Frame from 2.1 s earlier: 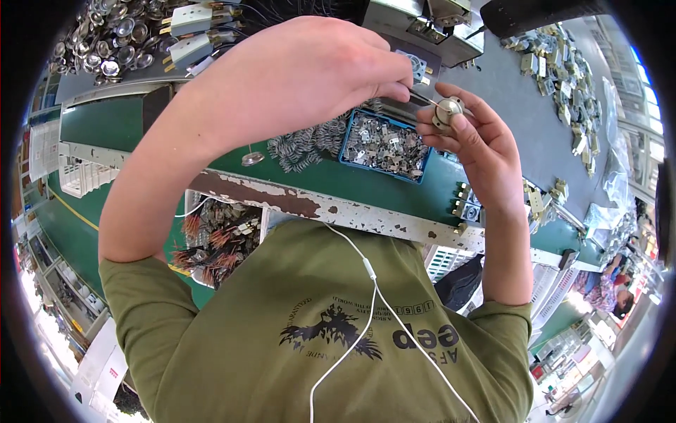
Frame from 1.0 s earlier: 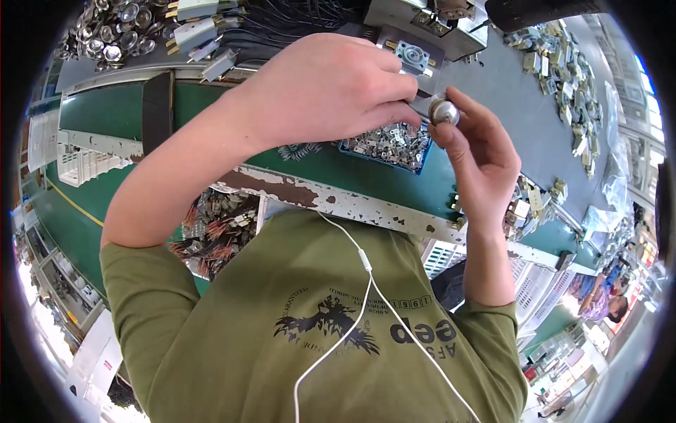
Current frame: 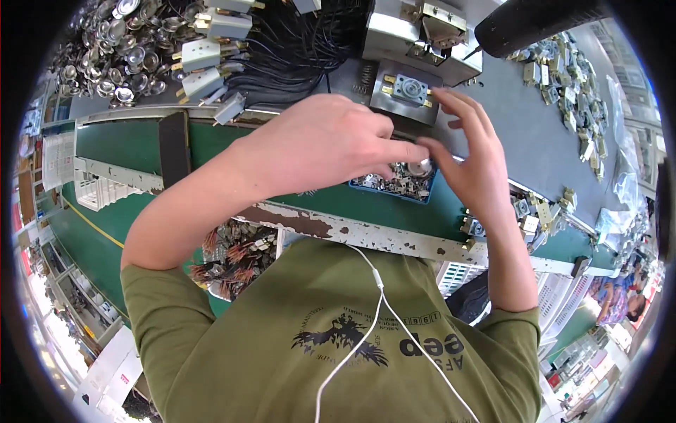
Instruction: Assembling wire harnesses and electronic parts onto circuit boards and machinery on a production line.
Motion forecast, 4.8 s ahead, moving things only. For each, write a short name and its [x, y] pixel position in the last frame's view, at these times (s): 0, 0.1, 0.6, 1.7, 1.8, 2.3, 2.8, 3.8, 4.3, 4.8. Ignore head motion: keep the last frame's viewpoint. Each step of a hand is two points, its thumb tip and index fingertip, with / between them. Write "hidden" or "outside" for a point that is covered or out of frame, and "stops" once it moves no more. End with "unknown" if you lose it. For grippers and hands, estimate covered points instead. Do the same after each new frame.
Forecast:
black electric screwdriver: [539, 21] [539, 21] [539, 21] [559, 30] [554, 23] [552, 12] outside [543, 55] [526, 48] [531, 66]
round metal disc with copper tube: [420, 166] [409, 176] [426, 92] [415, 92] stops
left hand: [389, 173]/[416, 156] [380, 180]/[407, 163] [400, 116]/[423, 85] [393, 98]/[400, 83] [381, 95]/[398, 84] [381, 96]/[400, 85] [384, 92]/[408, 79] [397, 102]/[405, 79] unknown
right hand: [431, 138]/[438, 93] [423, 123]/[430, 79] [467, 109]/[477, 72] unknown

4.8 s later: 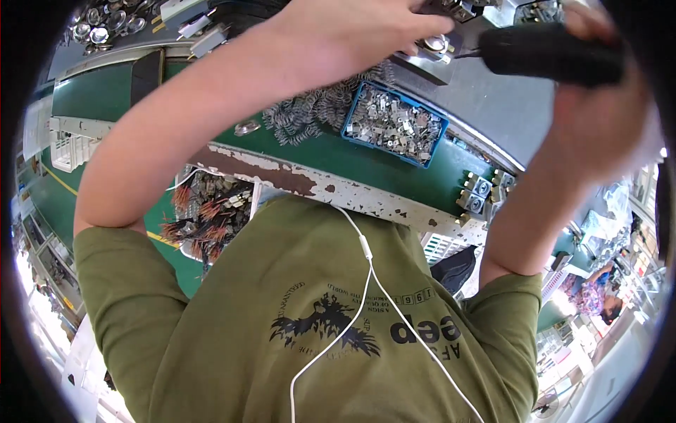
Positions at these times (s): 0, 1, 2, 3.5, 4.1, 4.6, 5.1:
black electric screwdriver: [560, 53] hidden hidden outside hidden hidden hidden
round metal disc with copper tube: [434, 43] [434, 43] [434, 43] [430, 44] [442, 56] outside hidden
grey switch block with brass terminals: [435, 50] [435, 50] [435, 50] [435, 50] [440, 61] outside outside
left hand: [423, 52]/[437, 26] [385, 142]/[389, 135] [400, 47]/[398, 35] [403, 51]/[401, 28] [417, 67]/[436, 45] outside outside

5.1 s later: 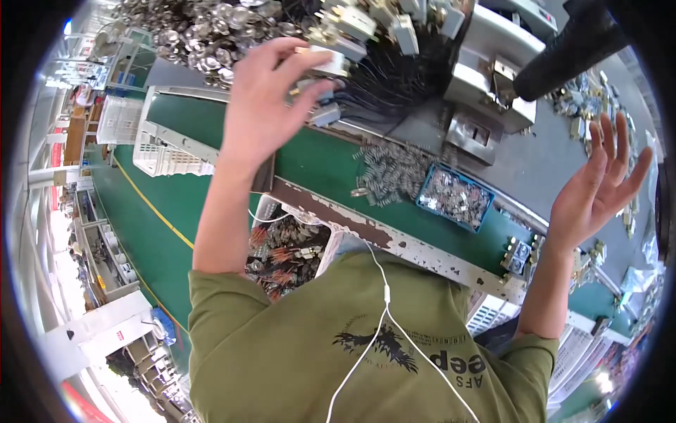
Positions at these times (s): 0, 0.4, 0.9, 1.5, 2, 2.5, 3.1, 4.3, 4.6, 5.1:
round metal disc with copper tube: [359, 192] [359, 192] [359, 192] [359, 192] [359, 192] [359, 192] hidden [518, 204] [522, 202] [508, 169]
grey switch block with brass terminals: [326, 61] [337, 53] stops
grey switch block with brass terminals: [521, 251] [521, 251] [521, 251] [521, 251] [522, 230] [471, 129] [480, 132] stops
small coil spring: hidden hidden hidden hidden [425, 117] [388, 91] [401, 84] hidden hidden hidden
left hand: [322, 82]/[328, 58] [332, 65]/[337, 33] [374, 114]/[399, 92] [428, 125]/[436, 118] [421, 124]/[428, 112] [391, 98]/[400, 82] [396, 95]/[410, 79] [473, 131]/[474, 125] [481, 141]/[480, 128] [460, 144]/[465, 139]
right hand: [603, 150]/[644, 144] [580, 176]/[614, 158] [573, 186]/[598, 164] [519, 271]/[530, 247] [523, 242]/[526, 221] [482, 142]/[475, 120] [382, 211]/[386, 199] [496, 205]/[505, 179] [505, 203]/[519, 180] [511, 170]/[501, 148]

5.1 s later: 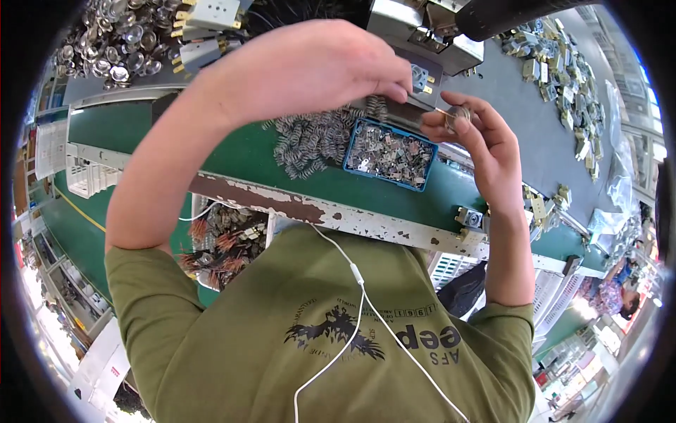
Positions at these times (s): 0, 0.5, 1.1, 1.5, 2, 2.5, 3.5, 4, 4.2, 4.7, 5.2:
black electric screwdriver: [518, 11] [518, 11] [518, 11] [518, 11] [518, 11] [523, 10] [562, 7] outside outside [566, 35] [548, 36]
round metal disc with copper tube: [456, 119] [459, 98] [433, 107] [415, 117] [414, 112] [411, 76] stops
left hand: [390, 94]/[397, 87] [392, 102]/[402, 89] [377, 102]/[385, 91] [391, 115]/[382, 98] [385, 116]/[416, 95] [398, 84]/[408, 67] [395, 84]/[414, 67] [390, 75]/[412, 68] [389, 76]/[410, 67] [398, 81]/[413, 68] [398, 87]/[413, 67]
right hand: [459, 120]/[444, 95] [467, 101]/[455, 77] [437, 110]/[420, 92] [422, 131]/[413, 103] [444, 110]/[455, 70] [581, 23]/[584, 9] unknown

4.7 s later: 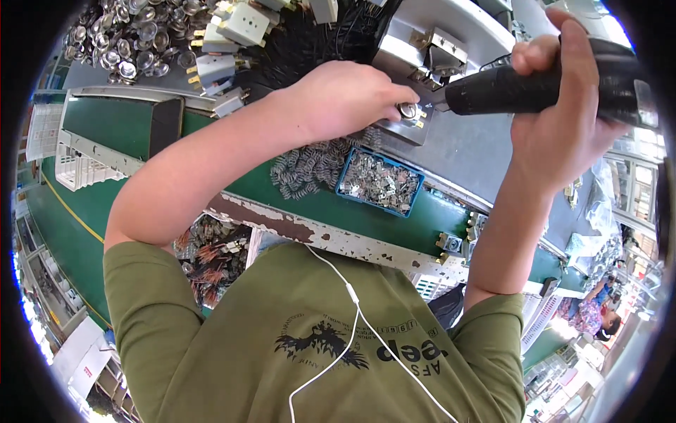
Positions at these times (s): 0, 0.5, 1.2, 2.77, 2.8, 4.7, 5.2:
black electric screwdriver: [549, 85] [533, 84] [499, 89] [551, 69] [550, 78] [521, 65] [462, 54]
left hand: [391, 113]/[406, 101] [391, 119]/[406, 101] [391, 119]/[401, 101] [391, 120]/[391, 112] [386, 113]/[386, 106] [381, 117]/[386, 112] [384, 116]/[378, 98]
right hand: [563, 28]/[552, 19] [530, 32]/[527, 31] [509, 53]/[517, 41] [539, 8]/[553, 9] [537, 11]/[550, 11] outside [424, 3]/outside

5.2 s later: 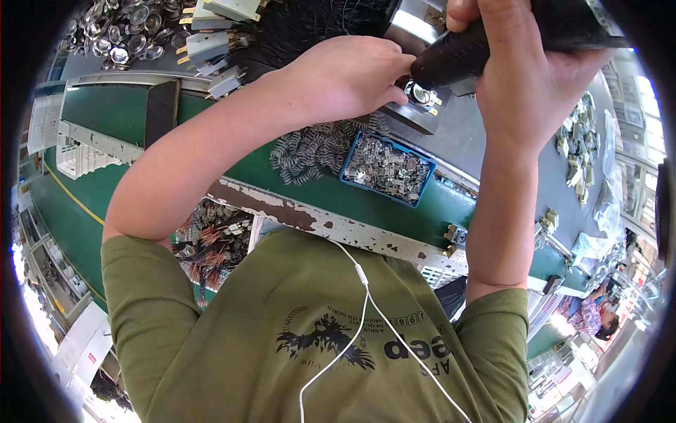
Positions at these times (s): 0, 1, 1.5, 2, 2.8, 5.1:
round metal disc with copper tube: [419, 94] [484, 50] hidden hidden hidden hidden
grey switch block with brass terminals: [424, 100] [470, 45] outside outside hidden hidden
bundle of black wires with switch blocks: [280, 30] [280, 30] outside outside hidden [192, 292]
left hand: [398, 98]/[392, 79] [399, 51]/[467, 39] unknown
right hand: outside [559, 145]/[619, 145] [396, 23]/[371, 14] outside unknown

